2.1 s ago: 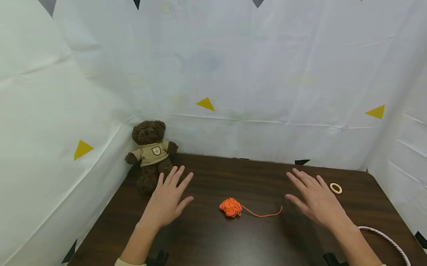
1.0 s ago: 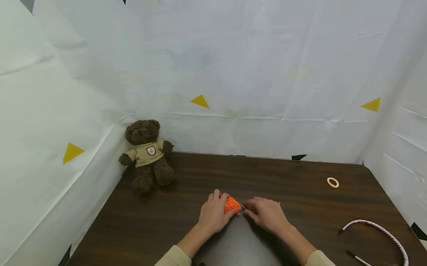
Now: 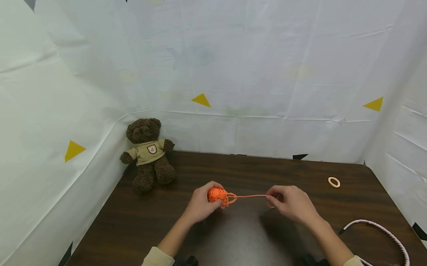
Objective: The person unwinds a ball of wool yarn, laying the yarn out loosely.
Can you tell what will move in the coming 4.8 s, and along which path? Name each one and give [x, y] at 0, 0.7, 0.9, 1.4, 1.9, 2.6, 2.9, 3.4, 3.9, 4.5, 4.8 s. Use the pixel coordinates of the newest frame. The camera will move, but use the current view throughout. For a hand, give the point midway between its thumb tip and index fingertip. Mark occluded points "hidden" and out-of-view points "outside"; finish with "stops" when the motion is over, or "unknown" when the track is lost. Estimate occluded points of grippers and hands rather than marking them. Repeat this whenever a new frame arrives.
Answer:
orange ball of yarn: [218, 196] [200, 187] [200, 188] [209, 190] [222, 194] [221, 193] [219, 195] [214, 200] [203, 195] [203, 194] [207, 196]
left hand: [224, 192] [209, 183] [209, 184] [217, 185] [230, 188] [228, 188] [226, 189] [220, 192] [212, 187] [211, 187] [216, 188]
right hand: [266, 197] [303, 194] [314, 194] [303, 206] [245, 206] [248, 208] [261, 201] [284, 187] [306, 184] [310, 201] [299, 210]

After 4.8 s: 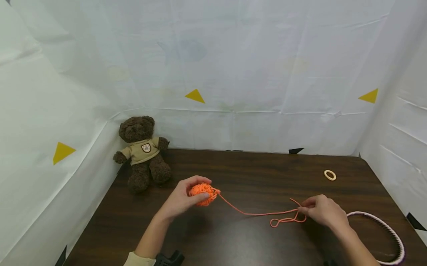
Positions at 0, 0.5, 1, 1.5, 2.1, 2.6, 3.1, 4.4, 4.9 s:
left hand: [212, 186] [215, 188] [221, 188] [220, 189] [214, 189] [211, 187] [209, 186] [210, 187] [217, 188]
right hand: [296, 205] [283, 193] [234, 198] [233, 202] [264, 194] [294, 188] [316, 189] [306, 198] [241, 203]

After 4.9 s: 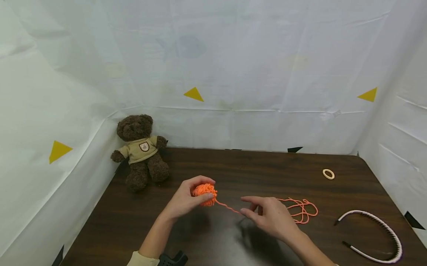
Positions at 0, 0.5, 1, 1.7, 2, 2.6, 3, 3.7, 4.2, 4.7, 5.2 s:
orange ball of yarn: [205, 194] [208, 195] [205, 194] [202, 195] [200, 194] [197, 194] [194, 194] [199, 195] [202, 195] [207, 197] [206, 197]
left hand: [216, 187] [218, 187] [216, 187] [213, 187] [211, 187] [208, 186] [206, 185] [210, 187] [213, 188] [217, 189] [217, 190]
right hand: [240, 202] [219, 202] [230, 200] [265, 195] [286, 193] [313, 191] [325, 194] [306, 193] [250, 199] [222, 193] [232, 195]

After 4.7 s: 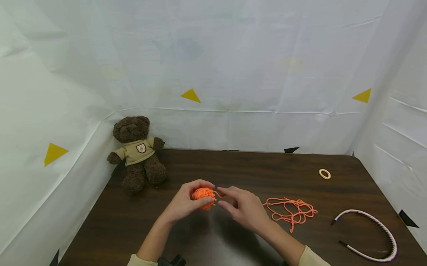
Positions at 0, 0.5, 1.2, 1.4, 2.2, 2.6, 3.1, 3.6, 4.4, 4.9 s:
orange ball of yarn: [204, 198] [203, 199] [198, 200] [197, 199] [198, 191] [192, 190] [186, 194] [190, 189] [203, 196] [207, 196]
left hand: [215, 191] [215, 191] [209, 192] [208, 191] [201, 185] [193, 178] [195, 184] [192, 179] [205, 184] [210, 185]
right hand: [219, 194] [230, 196] [285, 184] [299, 184] [317, 185] [318, 186] [329, 183] [324, 187] [296, 197] [243, 199]

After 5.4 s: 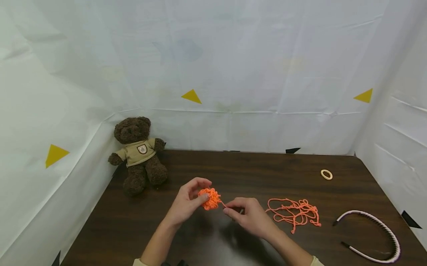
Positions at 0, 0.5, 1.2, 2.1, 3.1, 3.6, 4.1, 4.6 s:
orange ball of yarn: [209, 198] [200, 202] [189, 198] [195, 199] [210, 202] [210, 203] [205, 233] [199, 226]
left hand: [213, 187] [208, 191] [195, 187] [199, 187] [213, 190] [212, 192] [219, 211] [214, 217]
right hand: [224, 206] [260, 192] [321, 178] [311, 195] [233, 206] [232, 212] [251, 196] [263, 190]

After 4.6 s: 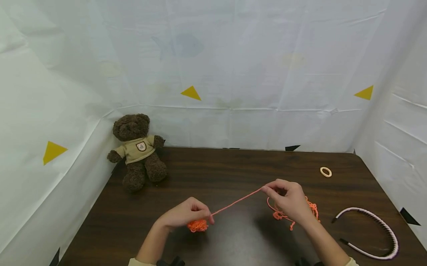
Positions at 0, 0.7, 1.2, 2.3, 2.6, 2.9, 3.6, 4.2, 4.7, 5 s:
orange ball of yarn: [198, 224] [197, 196] [192, 194] [194, 195] [204, 196] [216, 198] [219, 195] [204, 198] [193, 193] [187, 192]
left hand: [214, 214] [206, 189] [203, 185] [204, 185] [215, 191] [225, 194] [229, 191] [214, 193] [203, 187] [197, 186]
right hand: [263, 187] [282, 181] [302, 178] [306, 187] [277, 189] [247, 197] [237, 203] [272, 187] [300, 184] [314, 182]

